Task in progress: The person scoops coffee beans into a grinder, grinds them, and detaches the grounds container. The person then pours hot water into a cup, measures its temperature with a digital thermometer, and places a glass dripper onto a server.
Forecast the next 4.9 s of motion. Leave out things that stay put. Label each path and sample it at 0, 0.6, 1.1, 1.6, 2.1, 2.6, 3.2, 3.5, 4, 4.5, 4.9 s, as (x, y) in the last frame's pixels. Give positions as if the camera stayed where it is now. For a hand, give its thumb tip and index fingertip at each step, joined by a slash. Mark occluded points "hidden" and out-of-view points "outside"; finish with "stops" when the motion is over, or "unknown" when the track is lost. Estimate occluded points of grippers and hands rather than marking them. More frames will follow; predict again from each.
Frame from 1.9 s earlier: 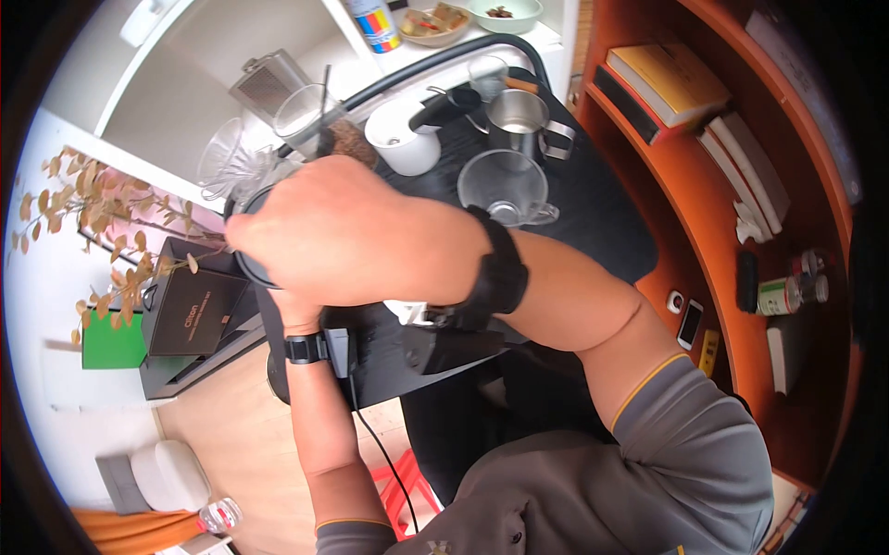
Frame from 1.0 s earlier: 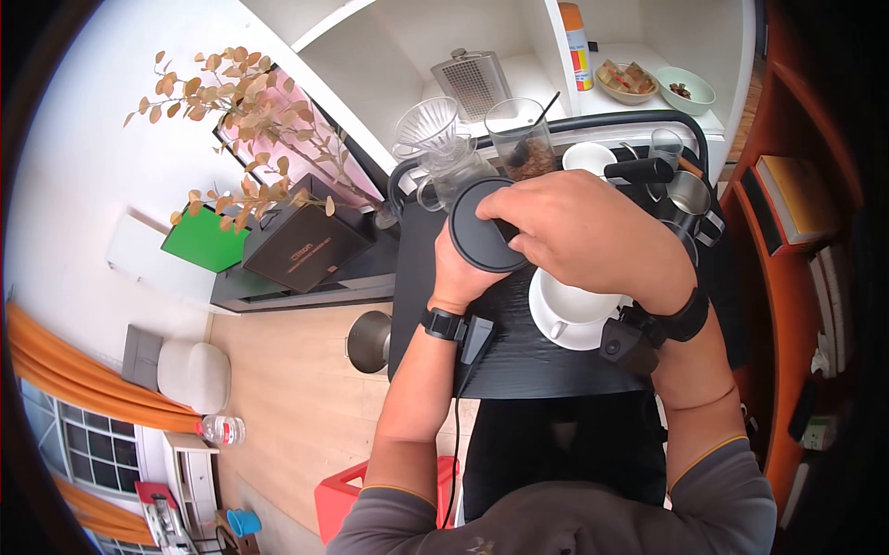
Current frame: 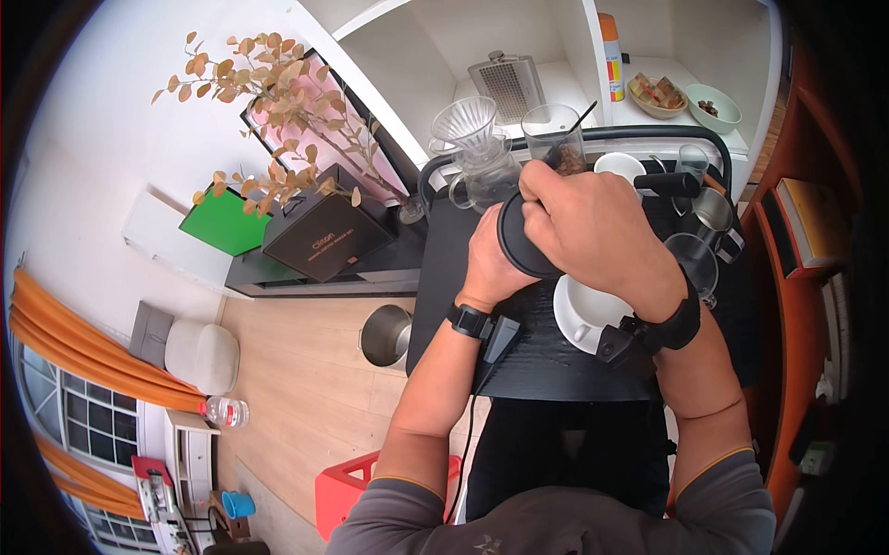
black manual coffee grinder: (524, 239) (525, 236) (520, 233) (516, 233) (515, 241) (517, 224) (510, 240) (508, 229) (511, 234) (503, 254) (511, 227)
left hand: (553, 261)/(534, 210) (557, 257)/(531, 204) (553, 257)/(526, 203) (552, 257)/(526, 203) (539, 272)/(521, 218) (545, 258)/(519, 209) (545, 278)/(525, 222) (544, 267)/(517, 213) (548, 275)/(525, 221) (536, 293)/(515, 227) (546, 269)/(524, 221)
right hand: (527, 213)/(546, 204) (560, 236)/(532, 207) (535, 230)/(556, 210) (538, 235)/(540, 221) (546, 243)/(537, 222) (546, 224)/(555, 210) (535, 243)/(536, 226) (543, 228)/(546, 208) (534, 238)/(539, 218) (536, 256)/(530, 231) (539, 229)/(547, 213)

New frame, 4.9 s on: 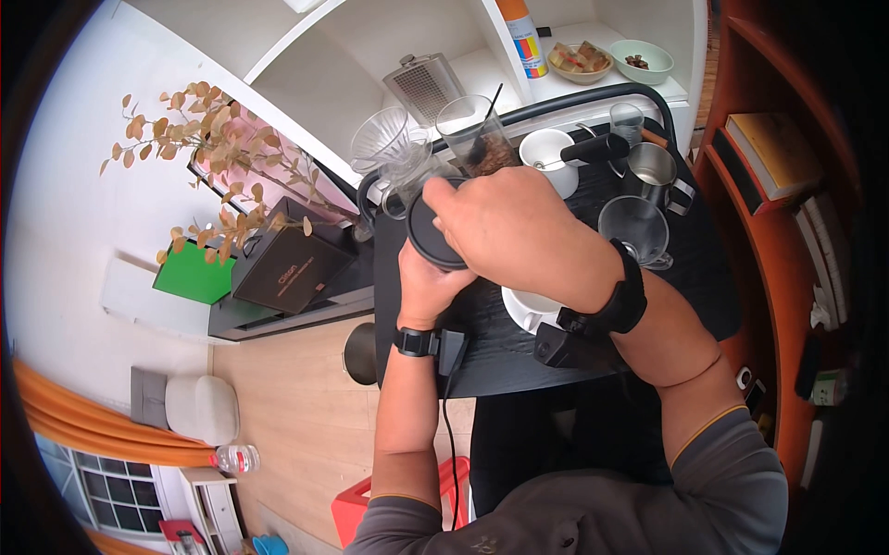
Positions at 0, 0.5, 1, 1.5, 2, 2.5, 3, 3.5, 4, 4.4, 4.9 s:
black manual coffee grinder: (433, 232) (428, 254) (430, 242) (431, 240) (427, 261) (431, 235) (427, 251) (432, 247) (430, 234) (427, 250) (426, 241)
left hand: (484, 263)/(453, 221) (478, 289)/(444, 224) (482, 273)/(451, 225) (488, 269)/(454, 224) (479, 291)/(449, 233) (485, 264)/(455, 226) (481, 292)/(459, 231) (475, 284)/(444, 226) (482, 263)/(453, 222) (475, 286)/(450, 231) (484, 267)/(454, 224)
right hand: (455, 230)/(459, 212) (450, 248)/(448, 230) (452, 232)/(452, 214) (450, 236)/(451, 218) (449, 253)/(443, 238) (455, 223)/(458, 207) (451, 239)/(452, 227) (455, 236)/(452, 220) (451, 227)/(453, 213) (453, 231)/(449, 218) (452, 236)/(453, 216)

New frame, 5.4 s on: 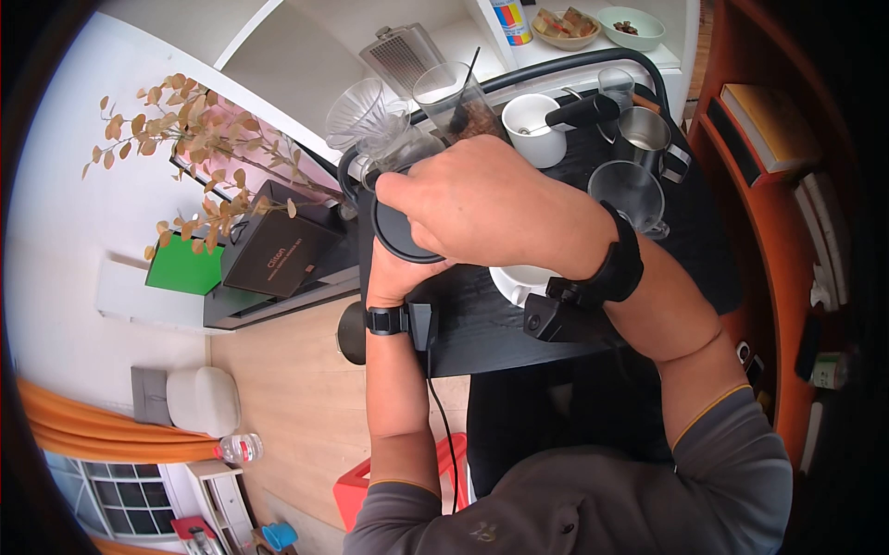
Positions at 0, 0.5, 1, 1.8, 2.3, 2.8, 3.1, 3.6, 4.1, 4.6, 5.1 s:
black manual coffee grinder: (401, 229) (406, 207) (397, 227) (398, 206) (393, 226) (396, 204) (391, 226) (392, 219) stops
left hand: (455, 262)/(426, 206) (465, 230)/(435, 190) (463, 260)/(436, 205) (461, 233)/(431, 192) (456, 251)/(426, 202) (462, 231)/(431, 192) (460, 255)/(437, 209) (464, 243)/(429, 198) (462, 232)/(422, 186) (457, 250)/(426, 200) (455, 247)/(435, 207)
right hand: (429, 231)/(415, 196) (429, 194)/(433, 179) (425, 215)/(421, 196) (437, 197)/(431, 171) (431, 224)/(421, 198) (434, 201)/(430, 172) (424, 217)/(416, 189) (428, 220)/(421, 185) (430, 205)/(425, 178) (428, 228)/(427, 187) (431, 214)/(432, 187)

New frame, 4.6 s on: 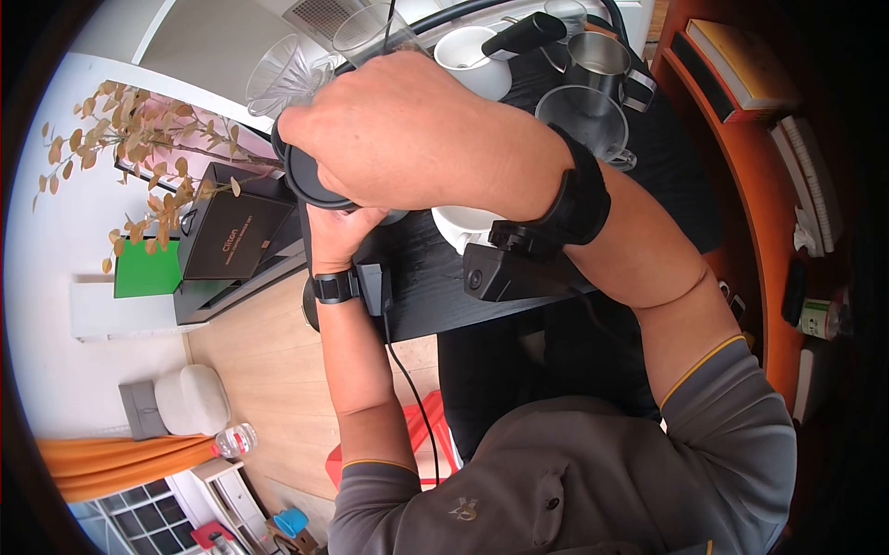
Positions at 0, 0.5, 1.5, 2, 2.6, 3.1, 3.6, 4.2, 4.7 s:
right hand: (346, 181)/(338, 134) (347, 165)/(344, 134) (345, 154)/(344, 138) (344, 145)/(346, 132) (353, 170)/(346, 155) (346, 160)/(341, 138) (345, 147)/(339, 130) (354, 160)/(346, 139) (355, 166)/(345, 140)

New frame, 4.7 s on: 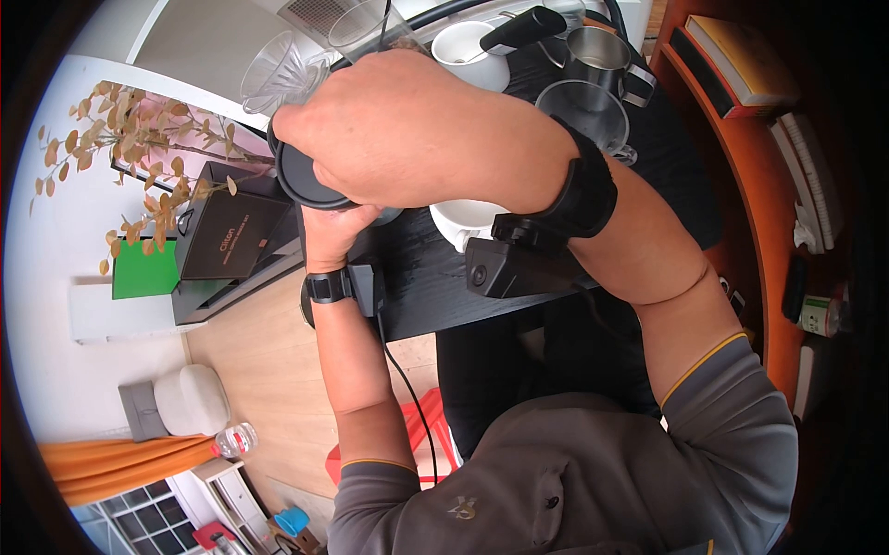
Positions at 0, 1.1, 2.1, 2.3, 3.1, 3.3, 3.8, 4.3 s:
black manual coffee grinder: (307, 178) (306, 177) (306, 175) (306, 173) (311, 166) (315, 165) (322, 168) (331, 162)
right hand: (350, 163)/(340, 136) (344, 157)/(333, 133) (345, 154)/(341, 133) (348, 153)/(347, 130) (342, 142)/(333, 121) (347, 138)/(336, 119) (342, 138)/(338, 123) (329, 140)/(325, 125)

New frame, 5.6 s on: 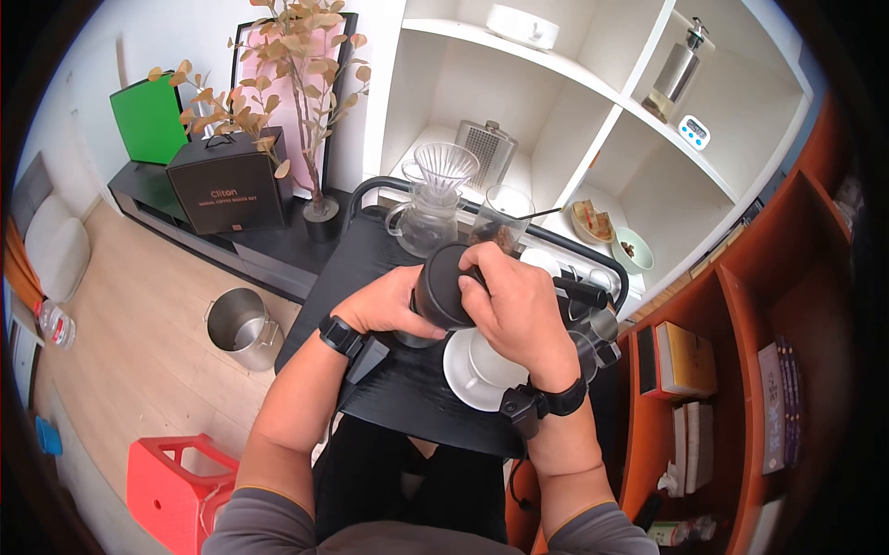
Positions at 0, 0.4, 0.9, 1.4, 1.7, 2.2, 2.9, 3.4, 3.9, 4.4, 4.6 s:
left hand: (442, 338)/(461, 290) (451, 329)/(454, 266) (458, 328)/(460, 280) (449, 339)/(464, 285) (455, 329)/(463, 277) (446, 341)/(467, 284) (452, 333)/(462, 278) (454, 333)/(464, 267) stops
right hand: (467, 284)/(473, 268) (477, 277)/(481, 263) (474, 272)/(481, 259) (474, 283)/(480, 270) (478, 270)/(487, 259) (482, 287)/(484, 276) (477, 267)/(487, 264) (497, 286)/(483, 254) (503, 293)/(481, 254) (502, 298)/(483, 255) (498, 304)/(485, 264)

